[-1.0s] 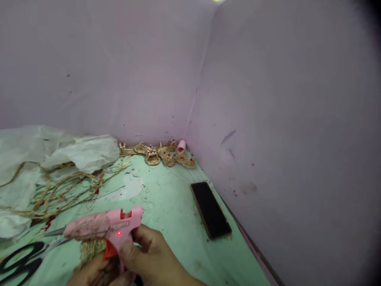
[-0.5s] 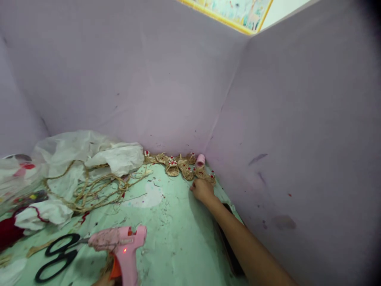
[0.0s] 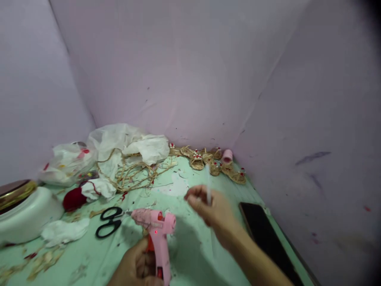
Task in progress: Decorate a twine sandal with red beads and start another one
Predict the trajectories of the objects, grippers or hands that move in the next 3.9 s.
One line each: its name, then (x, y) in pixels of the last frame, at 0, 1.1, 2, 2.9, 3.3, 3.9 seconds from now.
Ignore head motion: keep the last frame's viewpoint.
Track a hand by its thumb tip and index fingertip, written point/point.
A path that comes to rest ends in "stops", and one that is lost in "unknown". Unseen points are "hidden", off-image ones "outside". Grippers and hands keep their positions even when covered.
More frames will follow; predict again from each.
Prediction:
pink hot glue gun: (156, 226) (149, 225) (156, 245) (157, 247) (158, 243) (165, 247)
translucent glue stick: (208, 189) (225, 245) (214, 263) (216, 264) (220, 261) (219, 266)
left hand: (165, 281)/(167, 247) (153, 245)/(160, 243) (161, 274)/(158, 281) (159, 274)/outside (159, 270)/outside (167, 275)/outside
right hand: (187, 194)/(188, 195) (199, 240)/(190, 233) (192, 247)/(196, 273) (194, 260)/(192, 274) (194, 253)/(189, 259) (181, 269)/(179, 251)

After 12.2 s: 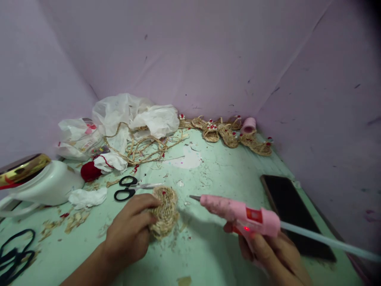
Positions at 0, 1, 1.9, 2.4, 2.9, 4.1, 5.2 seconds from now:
woven twine sandal: (164, 211) (176, 233) (188, 231) (188, 227) (181, 215) (177, 228) (178, 235)
left hand: (153, 216)/(157, 224) (170, 218)/(163, 209) (160, 227)/(168, 223) (161, 234)/(172, 239) (167, 212)/(173, 213) (165, 217)/(158, 234) (163, 217)/(167, 223)

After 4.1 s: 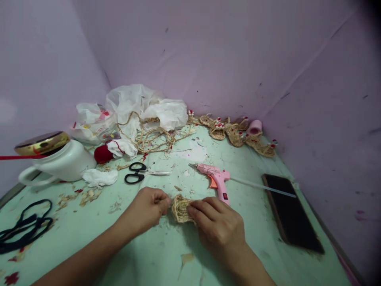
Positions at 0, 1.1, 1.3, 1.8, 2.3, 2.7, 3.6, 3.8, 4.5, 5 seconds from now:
woven twine sandal: (184, 210) (187, 213) (185, 212) (184, 210) (183, 209) (184, 218) (181, 213) stops
left hand: (173, 199)/(166, 213) (173, 198)/(175, 204) (174, 199)/(179, 202) (175, 200)/(179, 200) (176, 204)/(181, 204) (172, 188)/(175, 188) (166, 204)/(171, 198) (166, 204)/(170, 200) (170, 199)/(171, 192) (168, 198)/(170, 200)
right hand: (195, 210)/(186, 211) (206, 219)/(204, 205) (197, 216)/(194, 217) (198, 219)/(195, 219) (201, 222)/(195, 213) (192, 210)/(195, 210) (191, 210)/(186, 193) (190, 210)/(186, 196) (192, 200)/(193, 190) (192, 196)/(193, 197)

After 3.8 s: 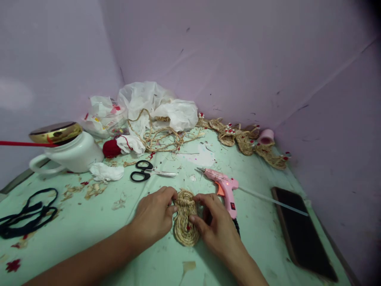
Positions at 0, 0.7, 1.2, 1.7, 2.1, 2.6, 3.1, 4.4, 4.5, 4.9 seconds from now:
woven twine sandal: (186, 218) (186, 217) (187, 217) (186, 218) (186, 220) (188, 219) (195, 217) (202, 210) stops
black-handled scissors: (152, 172) (152, 172) (152, 172) (152, 172) (152, 172) (153, 171) (150, 171) (181, 227) (180, 226) (180, 218)
left hand: (171, 206)/(175, 203) (176, 202)/(177, 195) (173, 200)/(175, 203) (171, 210)/(167, 224) (180, 215)/(171, 230) (146, 175)/(149, 175) (141, 177)/(146, 174) (181, 221)/(187, 235) unknown
right hand: (196, 216)/(192, 201) (198, 206)/(200, 196) (199, 201)/(199, 203) (198, 221)/(199, 230) (196, 220)/(201, 229) (199, 216)/(197, 212) (205, 208)/(203, 211) (208, 205)/(204, 201) (208, 206)/(206, 202) (207, 206)/(206, 204)

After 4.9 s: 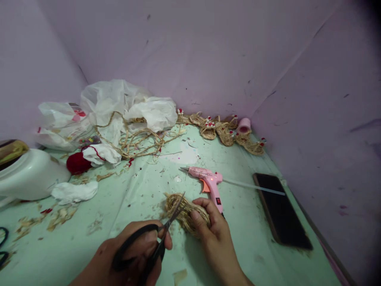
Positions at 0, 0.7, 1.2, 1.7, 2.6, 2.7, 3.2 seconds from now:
black-handled scissors: (161, 233) (157, 221) (160, 232) (160, 229) (176, 243) (170, 242) (166, 229)
left hand: (158, 225)/(171, 243) (150, 212)/(167, 233) (156, 230)/(169, 249) (157, 228)/(170, 251) (174, 274)/(174, 245) (171, 256)/(175, 252) (162, 227)/(176, 246)
right hand: (192, 210)/(192, 206) (193, 216)/(190, 212) (192, 221)/(187, 218) stops

